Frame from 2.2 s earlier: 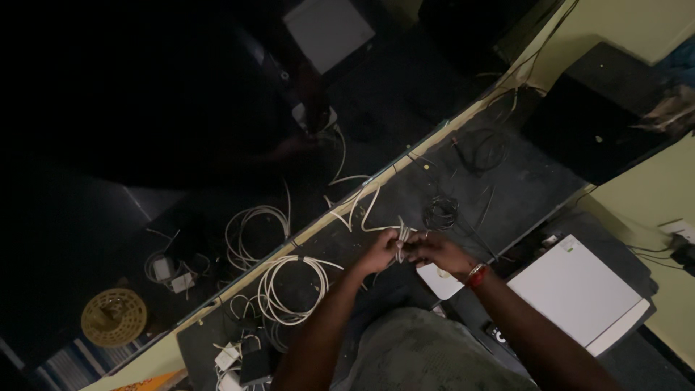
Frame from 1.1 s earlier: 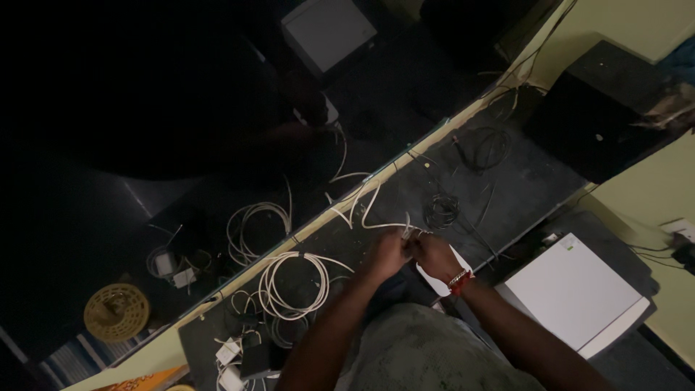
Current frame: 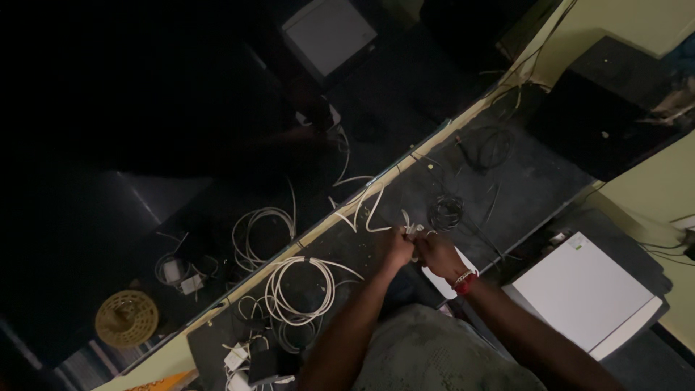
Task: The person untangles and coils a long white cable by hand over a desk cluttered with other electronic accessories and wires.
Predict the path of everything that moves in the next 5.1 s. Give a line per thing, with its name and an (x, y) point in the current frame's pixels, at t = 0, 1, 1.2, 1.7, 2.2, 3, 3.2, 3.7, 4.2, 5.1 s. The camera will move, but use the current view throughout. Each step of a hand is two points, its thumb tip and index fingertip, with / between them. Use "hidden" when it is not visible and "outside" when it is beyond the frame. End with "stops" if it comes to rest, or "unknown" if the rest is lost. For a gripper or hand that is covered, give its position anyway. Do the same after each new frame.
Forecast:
small coiled grey-white cable: (409, 231) (401, 230) (380, 220) (380, 220) (380, 220) (380, 220) (380, 220) (380, 220) (380, 220) (355, 261)
small roll of black tape: hidden hidden hidden hidden hidden (407, 282) (404, 280) (423, 298) (433, 275) hidden
left hand: (411, 237)/(407, 234) (375, 231)/(375, 232) (360, 232)/(359, 230) (355, 236)/(351, 234) (374, 252)/(362, 240) (403, 279)/(402, 268) (400, 276)/(400, 263) (419, 305)/(424, 287) (376, 270)/(365, 251) (332, 259)/(334, 251)
right hand: (419, 239)/(415, 245) (438, 257)/(437, 264) (439, 263)/(437, 271) (443, 261)/(436, 266) (434, 261)/(429, 262) (432, 271)/(423, 249) (450, 263)/(444, 252) (436, 303)/(431, 291) (437, 283)/(432, 277) (361, 213)/(373, 223)

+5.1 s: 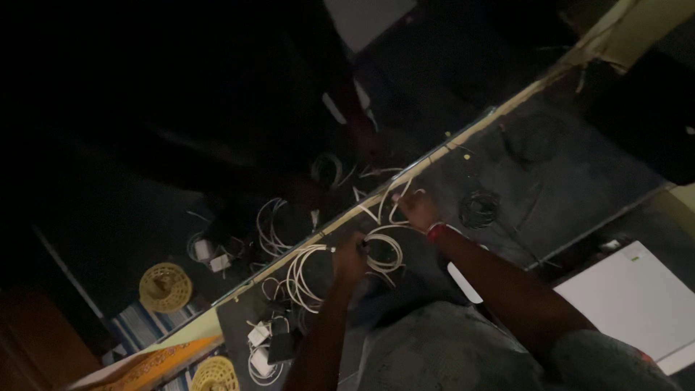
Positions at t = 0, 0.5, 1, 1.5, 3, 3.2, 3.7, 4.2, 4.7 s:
long thick white cable: (393, 203) (394, 193) (433, 205) (422, 214) (450, 229) (457, 230) (417, 250) (402, 250) (401, 253)
left hand: (363, 245)/(364, 237) (364, 253)/(356, 246) (380, 206)/(378, 209) (378, 218)/(384, 221) (385, 242)/(384, 241) (387, 242)/(386, 239) (385, 250)/(379, 248) (389, 239)/(389, 241) (388, 242)/(385, 247)
right hand: (394, 198)/(406, 209) (417, 185)/(415, 187) (456, 213)/(446, 209) (439, 241)/(429, 232) (502, 281)/(498, 283) (490, 329)/(492, 331) (476, 352)/(479, 359) (464, 330)/(465, 346) (457, 328)/(470, 331)

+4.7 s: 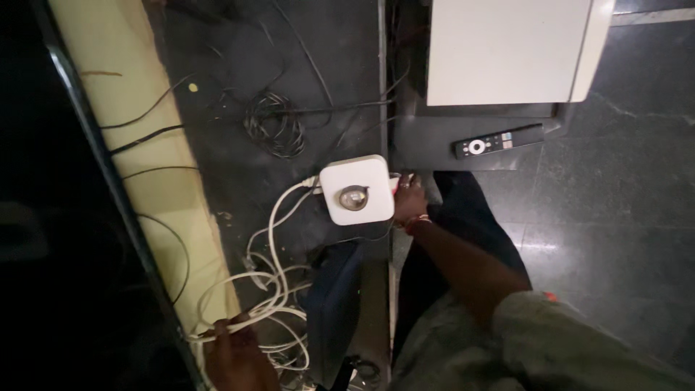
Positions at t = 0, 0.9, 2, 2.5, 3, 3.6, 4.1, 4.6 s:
long thick white cable: (244, 301) (247, 300) (235, 311) (235, 314) (192, 335) (209, 338) (211, 334) (205, 362)
left hand: (219, 321)/(229, 315) (241, 321)/(240, 318) (214, 335)/(218, 326) (230, 335)/(235, 318) (211, 336)/(210, 321) (215, 359)/(203, 347) (219, 340)/(218, 325) (197, 372)/(204, 352)
right hand: (394, 193)/(406, 176) (387, 189)/(391, 191) (384, 194)/(394, 176) (307, 290)/(292, 274) (219, 357)/(211, 340) (239, 338)/(240, 327) (241, 345)/(242, 328) (235, 367)/(228, 361)

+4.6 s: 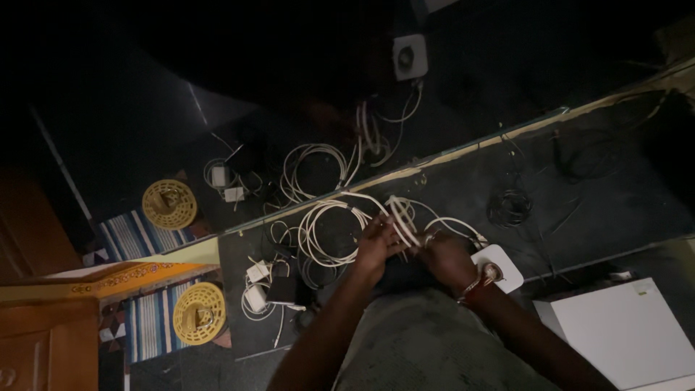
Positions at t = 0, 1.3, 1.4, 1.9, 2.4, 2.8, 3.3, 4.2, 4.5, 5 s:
long thick white cable: (403, 225) (399, 224) (399, 221) (397, 222) (396, 220) (397, 219) (396, 224) (378, 223) (390, 230) (388, 238)
left hand: (393, 220)/(397, 219) (400, 228)/(402, 215) (395, 226)/(399, 211) (375, 200)/(384, 199) (373, 197)/(379, 194) (369, 202)/(375, 204) (366, 207)/(364, 225) (350, 205)/(354, 217) (364, 213)/(366, 222) (371, 221)/(382, 221)
right hand: (415, 250)/(412, 243) (403, 246)/(399, 224) (407, 248)/(401, 227) (416, 253)/(424, 252) (412, 249)/(416, 245) (417, 242)/(421, 236) (422, 240)/(423, 226) (471, 234)/(472, 226) (398, 257)/(395, 234) (405, 250)/(409, 249)

